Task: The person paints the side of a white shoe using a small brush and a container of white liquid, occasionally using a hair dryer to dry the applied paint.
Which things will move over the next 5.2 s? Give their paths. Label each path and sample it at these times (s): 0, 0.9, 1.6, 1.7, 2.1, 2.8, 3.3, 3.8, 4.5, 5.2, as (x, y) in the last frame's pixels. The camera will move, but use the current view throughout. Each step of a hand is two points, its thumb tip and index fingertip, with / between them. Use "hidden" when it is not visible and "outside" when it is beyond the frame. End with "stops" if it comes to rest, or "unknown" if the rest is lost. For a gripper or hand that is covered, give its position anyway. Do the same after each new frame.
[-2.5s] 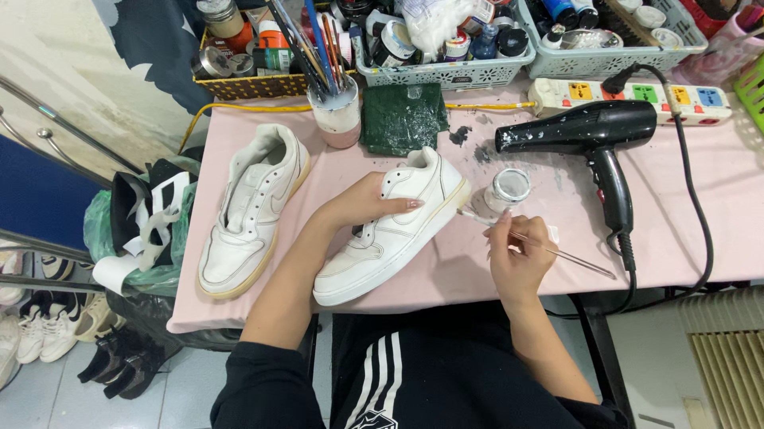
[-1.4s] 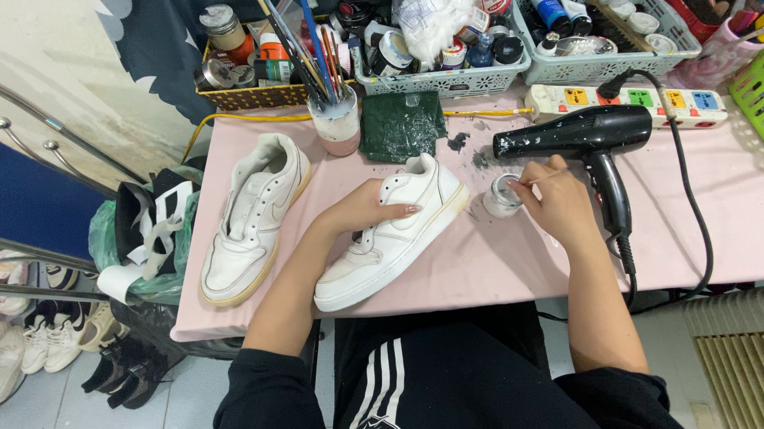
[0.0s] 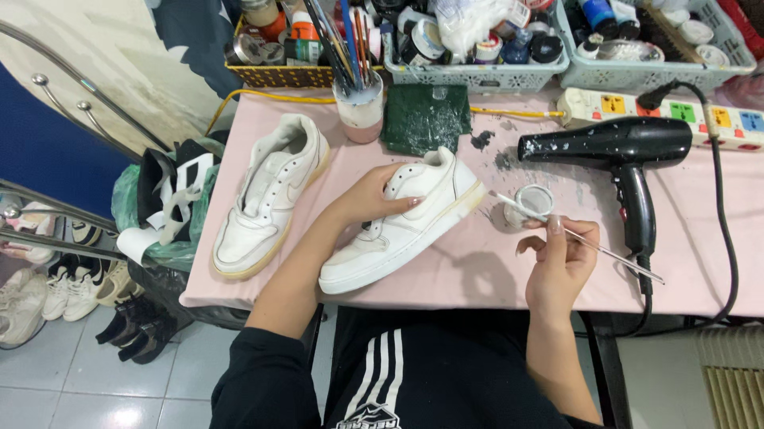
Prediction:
white sneaker with partly white-painted sole: (403, 226) (403, 225) (402, 227) (401, 227) (406, 216) (400, 198) stops
thin clear-handled paintbrush: (573, 235) (549, 235) (539, 239) (554, 237) (618, 189) (543, 179) (523, 156) (544, 159) (524, 207) (539, 211)
left hand: (418, 205)/(423, 173) (413, 209)/(420, 179) (415, 210)/(419, 180) (415, 210)/(418, 181) (412, 194)/(419, 176) (414, 174)/(417, 160) (416, 168)/(419, 157) stops
right hand: (555, 222)/(562, 225) (513, 220)/(523, 226) (501, 227)/(511, 231) (516, 217)/(527, 223) (582, 173)/(594, 180) (506, 183)/(513, 178) (505, 160)/(514, 159) (514, 160)/(527, 162) (491, 199)/(501, 194) (492, 198)/(502, 197)

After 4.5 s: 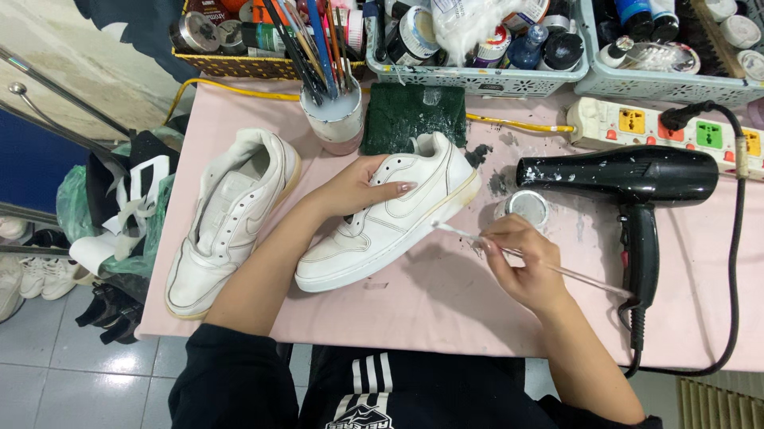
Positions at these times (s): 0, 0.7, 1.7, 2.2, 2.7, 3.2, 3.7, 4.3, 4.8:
thin clear-handled paintbrush: (529, 259) (546, 264) (533, 272) (508, 281) (522, 278) (523, 269) (521, 268) (528, 263) (542, 258)
right hand: (491, 241)/(503, 241) (492, 239)/(504, 242) (483, 249)/(497, 253) (464, 264)/(474, 265) (477, 260)/(490, 260) (480, 251)/(494, 255) (477, 249)/(491, 253) (485, 241)/(500, 245) (500, 234)/(514, 240)

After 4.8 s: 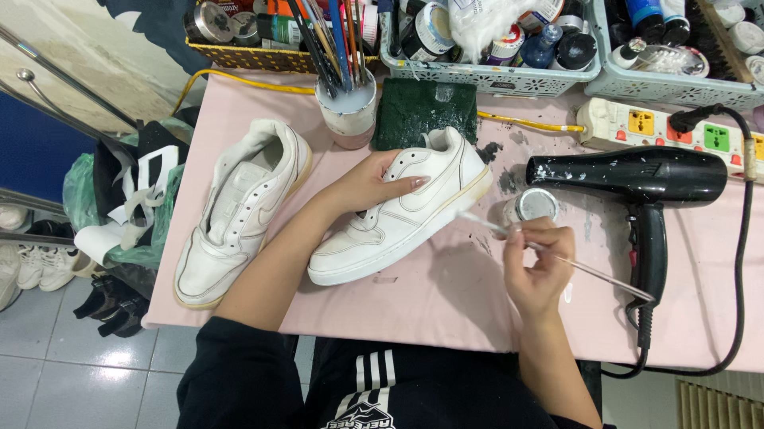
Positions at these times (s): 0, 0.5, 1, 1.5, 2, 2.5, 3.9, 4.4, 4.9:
thin clear-handled paintbrush: (553, 255) (554, 255) (572, 253) (564, 255) (565, 255) (539, 253) (566, 217) (565, 228) (578, 235)
right hand: (510, 231)/(525, 237) (512, 231)/(527, 238) (530, 226)/(545, 232) (520, 228)/(534, 232) (528, 228)/(542, 234) (504, 231)/(517, 237) (541, 198)/(549, 213) (540, 206)/(551, 222) (540, 208)/(552, 223)

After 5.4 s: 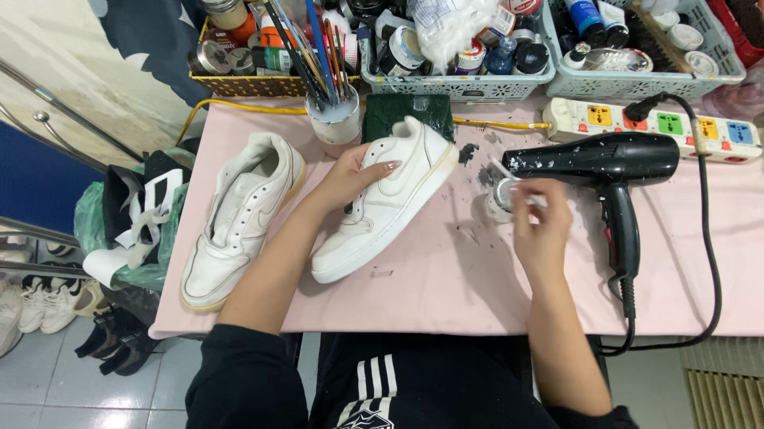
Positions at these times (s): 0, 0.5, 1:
white sneaker with partly white-painted sole: (386, 200) (394, 206) (395, 213)
black paint-speckled hair dryer: (605, 163) (605, 163) (603, 145)
left hand: (395, 168)/(400, 155) (373, 174)/(378, 157) (380, 174)/(387, 161)
right hand: (517, 191)/(526, 185) (518, 159)/(519, 139) (597, 201)/(614, 191)

